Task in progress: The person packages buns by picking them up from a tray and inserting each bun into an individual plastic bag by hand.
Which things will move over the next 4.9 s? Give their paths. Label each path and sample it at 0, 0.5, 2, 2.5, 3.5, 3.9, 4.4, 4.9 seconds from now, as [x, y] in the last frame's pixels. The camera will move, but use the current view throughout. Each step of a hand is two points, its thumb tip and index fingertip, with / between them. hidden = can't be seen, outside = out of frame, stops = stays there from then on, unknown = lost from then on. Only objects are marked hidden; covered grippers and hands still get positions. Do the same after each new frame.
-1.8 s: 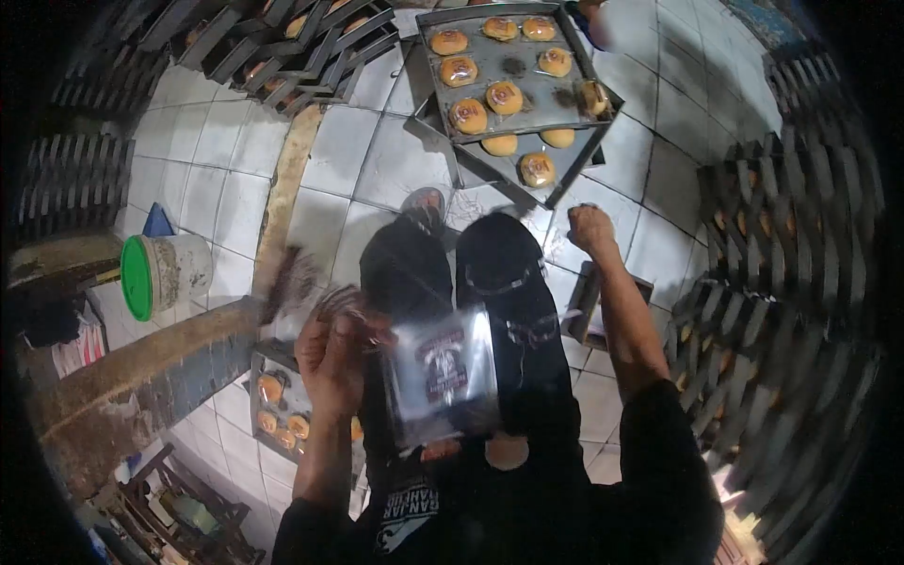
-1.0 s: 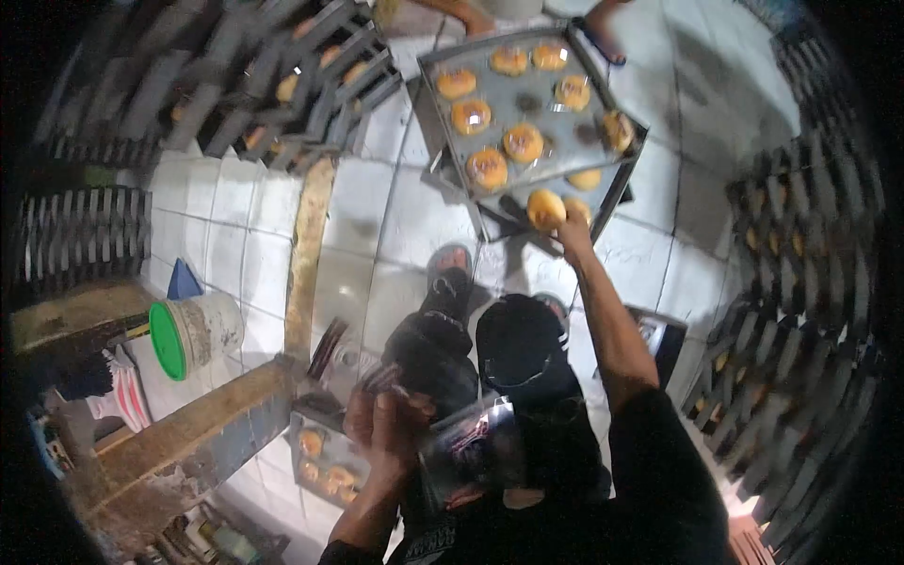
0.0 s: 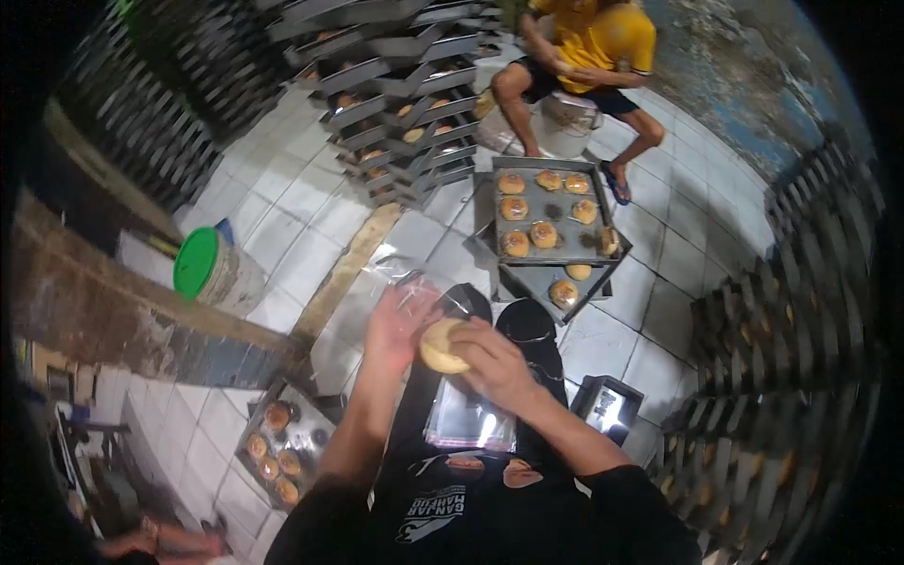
round golden bun: [445, 345] [473, 313] [464, 329] [489, 336] [529, 265] stops
round golden bun: hidden hidden [508, 238] [508, 238] [508, 238] [508, 238] [509, 228] [507, 204]
clear printed plastic bag: [407, 287] [465, 303] [466, 330] [491, 335] [529, 265] stops
clear printed plastic bag: hidden hidden hidden hidden [481, 378] [489, 355] [426, 256] [441, 240]
left hand: [393, 287]/[421, 283] [438, 297]/[461, 291] [408, 292]/[444, 288] [435, 266]/[443, 275] [452, 392]/[467, 374] [462, 366]/[466, 374] [433, 305]/[440, 315] [428, 272]/[439, 280]
right hand: [460, 365]/[455, 349] [475, 335]/[469, 321] [473, 329]/[480, 311] [488, 257]/[494, 277] [525, 369]/[529, 340] [577, 322]/[577, 320] [511, 236]/[518, 240] [513, 223]/[512, 219]

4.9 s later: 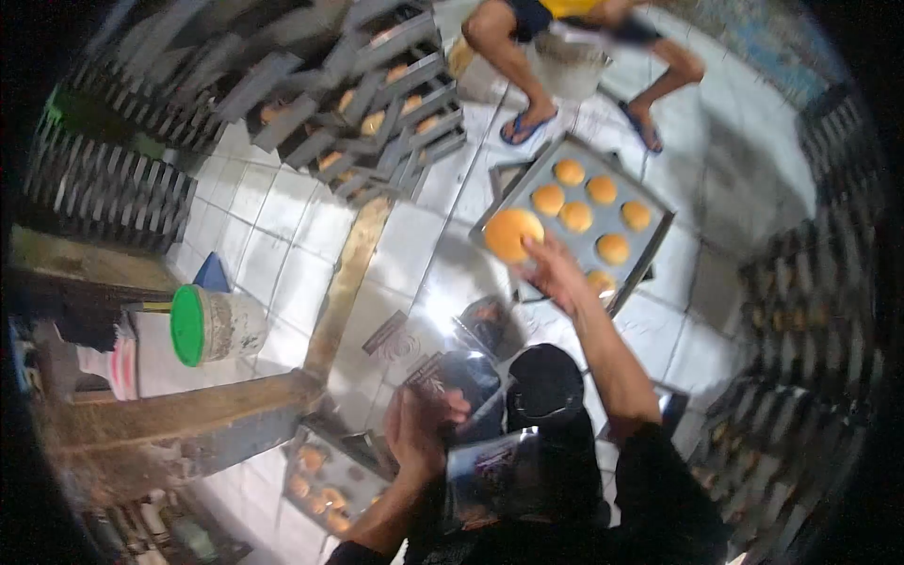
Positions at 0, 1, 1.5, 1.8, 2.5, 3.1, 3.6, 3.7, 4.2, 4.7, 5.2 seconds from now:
round golden bun: [513, 234] [443, 416] [433, 349] [456, 325] [493, 369] [491, 358] [516, 236] stops
clear printed plastic bag: [412, 353] [456, 323] [455, 295] [471, 298] [500, 343] [494, 350] [515, 236] stops
clear printed plastic bag: hidden hidden hidden hidden hidden hidden [482, 507] [484, 509] [469, 520] [467, 495] [420, 357]
left hand: [406, 390]/[427, 382] [389, 447]/[424, 442] [377, 452]/[406, 421] [351, 419]/[411, 396] [392, 444]/[417, 438] [410, 441]/[423, 448] [466, 494]/[467, 476] [463, 498]/[474, 485] [474, 523]/[489, 515] [454, 480]/[469, 467] [440, 406]/[443, 406]
right hand: [526, 245]/[524, 231] [450, 514]/[417, 506] [437, 480]/[408, 460] [431, 531]/[436, 534] [464, 451]/[476, 442] [496, 451]/[489, 463] [543, 420]/[552, 387] [529, 476]/[530, 443] [529, 525]/[519, 504] [619, 374]/[623, 358] [611, 238]/[622, 240]

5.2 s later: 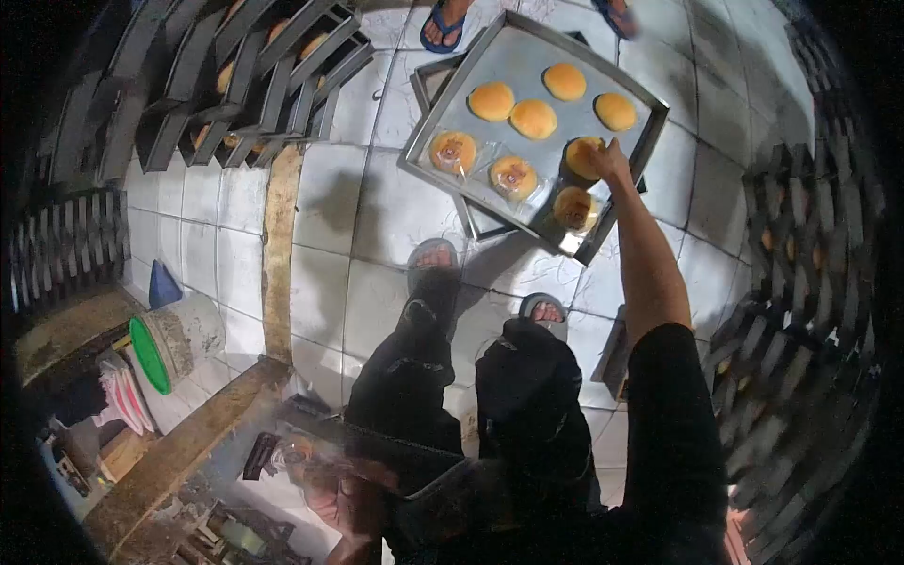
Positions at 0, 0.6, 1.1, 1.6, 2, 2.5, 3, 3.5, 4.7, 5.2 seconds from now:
round golden bun: [586, 157] [537, 335] [404, 406] [367, 317] [340, 320] [451, 330] [452, 309] [609, 151] stops
round golden bun: [533, 119] [533, 119] [533, 119] [533, 119] [533, 119] [533, 119] [533, 119] [533, 119] [520, 132] [477, 502]
clear printed plastic bag: [290, 459] [318, 310] [359, 335] [374, 293] [347, 310] [449, 315] [452, 306] [609, 151] stops
clear printed plastic bag: hidden hidden hidden hidden hidden hidden hidden [454, 553] [292, 456] [276, 402]
left hand: [346, 492]/[358, 475] [298, 449]/[320, 423] [320, 534]/[352, 521] [308, 554]/[329, 537] [241, 529]/[263, 505] [306, 559]/[323, 543] [351, 519]/[362, 515] [425, 544]/[427, 544] [346, 487]/[363, 475] [284, 449]/[304, 416]
right hand: [585, 143]/[600, 143] [523, 533]/[541, 459] outside outside outside outside [444, 527]/[442, 532] [540, 525]/[562, 484] [511, 130]/[535, 123] [491, 518]/[493, 443]

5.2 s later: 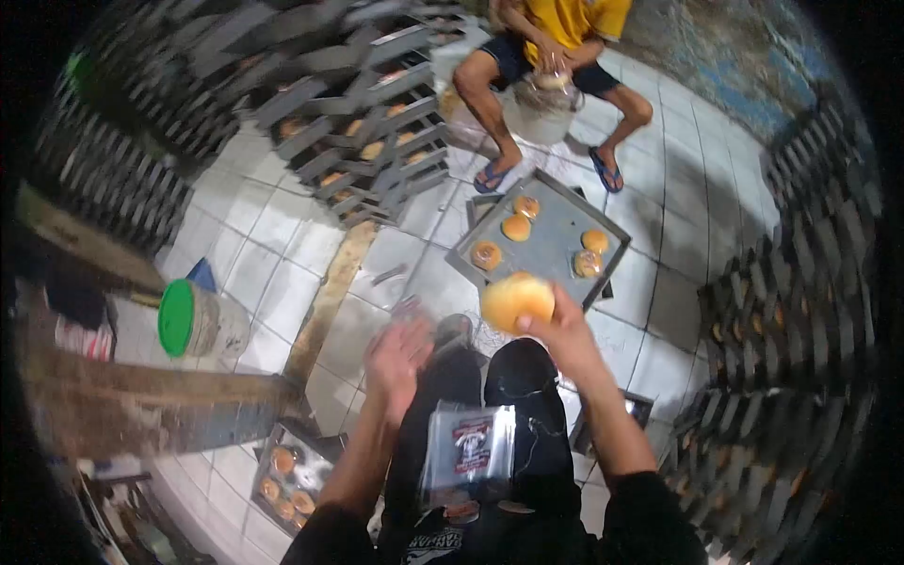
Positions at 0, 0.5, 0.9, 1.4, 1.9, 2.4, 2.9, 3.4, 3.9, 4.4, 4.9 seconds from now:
round golden bun: [517, 302] [447, 357] [429, 301] [402, 314] [466, 357] [474, 352] [547, 244] stops
clear printed plastic bag: [398, 297] [427, 309] [435, 286] [408, 308] [468, 344] [476, 350] [547, 244] stops
clear printed plastic bag: hidden hidden hidden hidden hidden hidden [467, 459] [467, 459] [467, 459] [467, 459] [475, 440]
left hand: [389, 323]/[405, 316] [397, 384]/[422, 369] [388, 363]/[414, 335] [335, 354]/[382, 334] [390, 372]/[413, 365] [408, 389]/[418, 394] [468, 558]/[521, 507] outside outside/[485, 538] [380, 433]/[358, 401] [462, 483]/[467, 459]
right hand: [521, 319]/[522, 287] [439, 447]/[428, 426] [435, 402]/[413, 368] [448, 523]/[451, 514] [441, 392]/[457, 390] [482, 396]/[474, 412] [512, 381]/[527, 354] [516, 386]/[527, 362] [521, 385]/[531, 361] [535, 387]/[547, 362] [518, 487]/[510, 473]

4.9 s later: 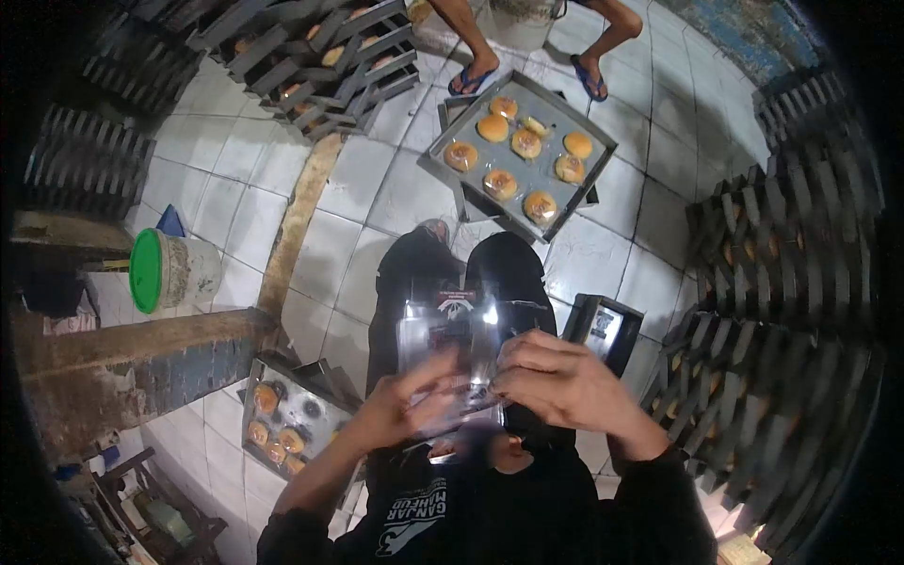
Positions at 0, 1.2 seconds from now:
clear printed plastic bag: [455, 346] [346, 215]
left hand: [443, 399]/[447, 369] [357, 214]/[377, 217]
right hand: [509, 402]/[499, 383] [496, 128]/[501, 120]

